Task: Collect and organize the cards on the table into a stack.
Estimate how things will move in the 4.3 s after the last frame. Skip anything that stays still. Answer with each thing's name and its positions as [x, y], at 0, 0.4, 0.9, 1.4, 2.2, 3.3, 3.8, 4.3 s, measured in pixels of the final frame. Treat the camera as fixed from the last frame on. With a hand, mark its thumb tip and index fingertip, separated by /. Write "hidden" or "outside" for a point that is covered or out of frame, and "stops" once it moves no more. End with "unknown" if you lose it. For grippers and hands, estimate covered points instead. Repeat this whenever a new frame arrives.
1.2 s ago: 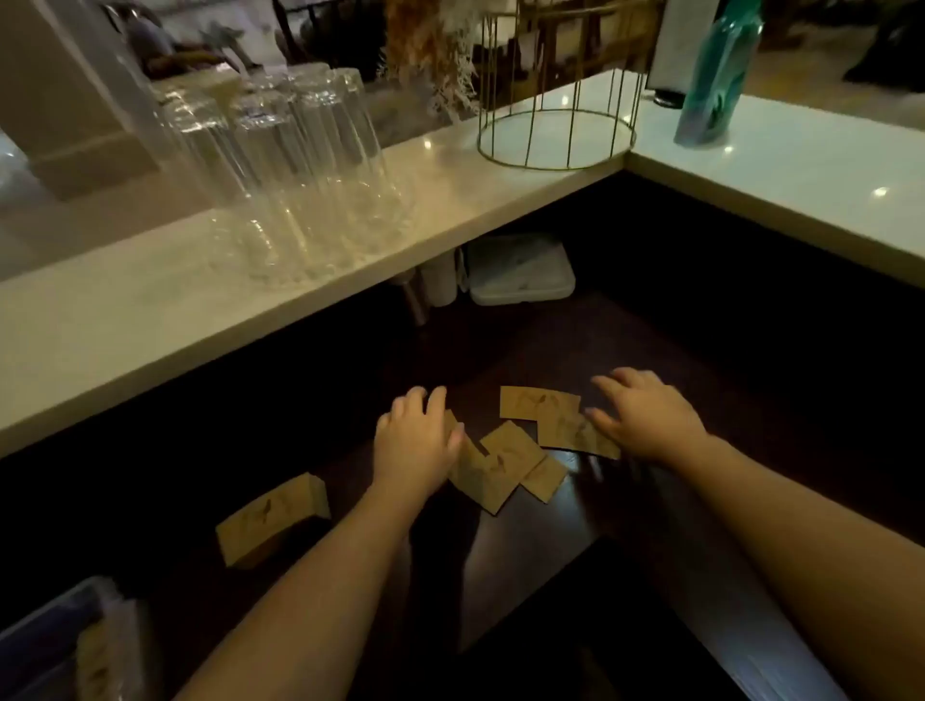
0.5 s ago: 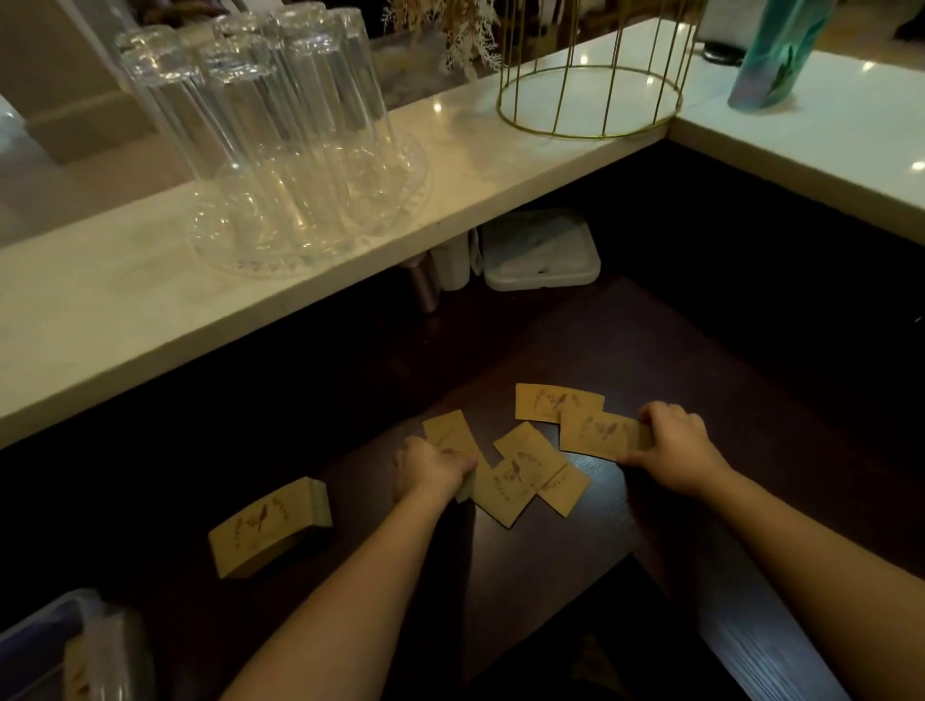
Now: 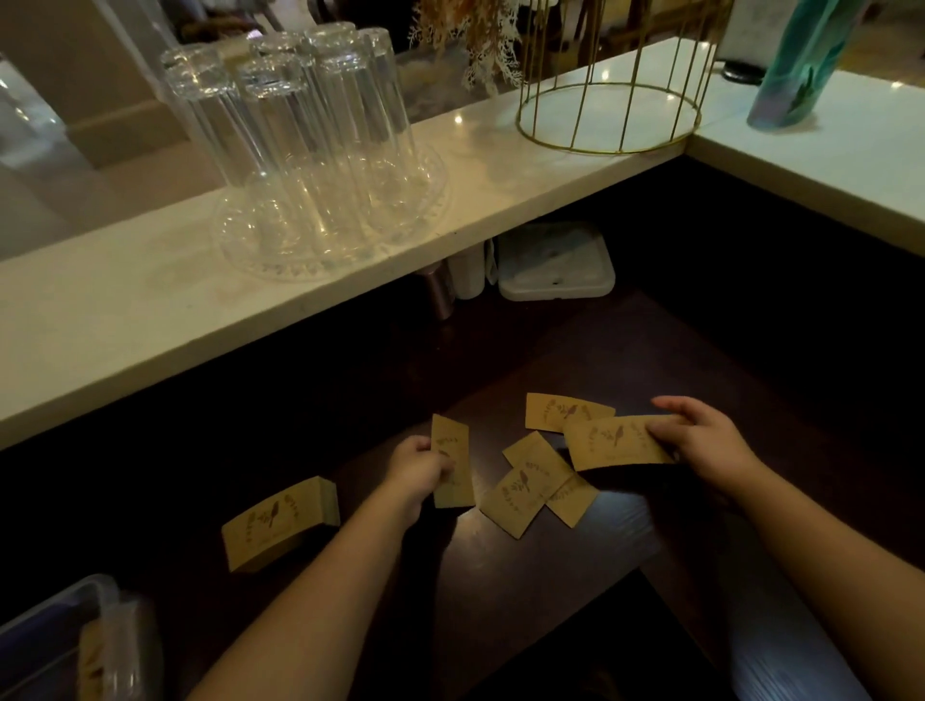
brown printed card: [452, 461] [448, 491] hidden hidden hidden hidden hidden hidden
brown printed card: [620, 441] [571, 462] [468, 523] [408, 518] hidden hidden hidden hidden
brown printed card: [523, 496] [523, 496] [525, 492] [526, 488] [456, 517] hidden hidden hidden
brown printed card: [551, 477] [551, 477] [551, 477] [551, 477] [537, 476] [461, 497] [428, 501] hidden
brown printed card: [568, 413] [568, 413] [568, 413] [568, 413] [568, 413] [568, 413] [569, 414] [443, 516]
left hand: [450, 463]/[446, 446] [444, 490]/[456, 463] [469, 513]/[482, 486] [400, 501]/[407, 483] [463, 503]/[469, 481] [466, 490]/[471, 472] [426, 478]/[446, 483] [404, 467]/[455, 491]
right hand: [650, 424]/[650, 404] [583, 415]/[574, 399] [478, 460]/[485, 426] [524, 481]/[557, 447] [527, 446]/[525, 448] [498, 466]/[498, 469] [594, 427]/[611, 408] [455, 450]/[439, 434]

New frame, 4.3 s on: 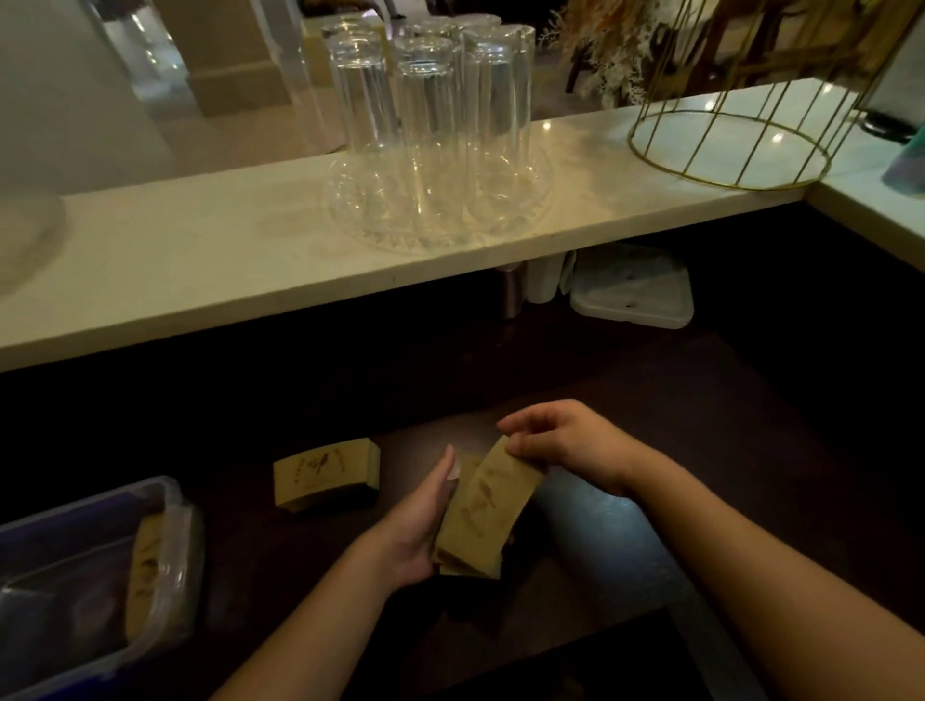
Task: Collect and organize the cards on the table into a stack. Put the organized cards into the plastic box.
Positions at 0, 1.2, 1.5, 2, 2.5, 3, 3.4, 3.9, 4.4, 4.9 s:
thick stack of brown cards: [327, 473] [326, 463] [331, 466] [332, 483] [333, 510] [338, 519] [336, 518] [312, 527] [177, 583] [26, 578]
left hand: [456, 450]/[500, 484] [290, 455]/[265, 438] [299, 461]/[264, 446] [309, 481]/[286, 448] [318, 551]/[301, 491] [325, 559]/[308, 498] [329, 557]/[303, 496] [289, 567]/[299, 539] [108, 630]/[152, 582] outside/[31, 571]
right hand: [511, 445]/[497, 427] [346, 461]/[365, 426] [345, 453]/[373, 424] [337, 490]/[356, 427] [351, 548]/[344, 472] [364, 554]/[337, 483] [361, 557]/[338, 484] [310, 518]/[340, 444] [153, 599]/[182, 475] outside/[63, 483]

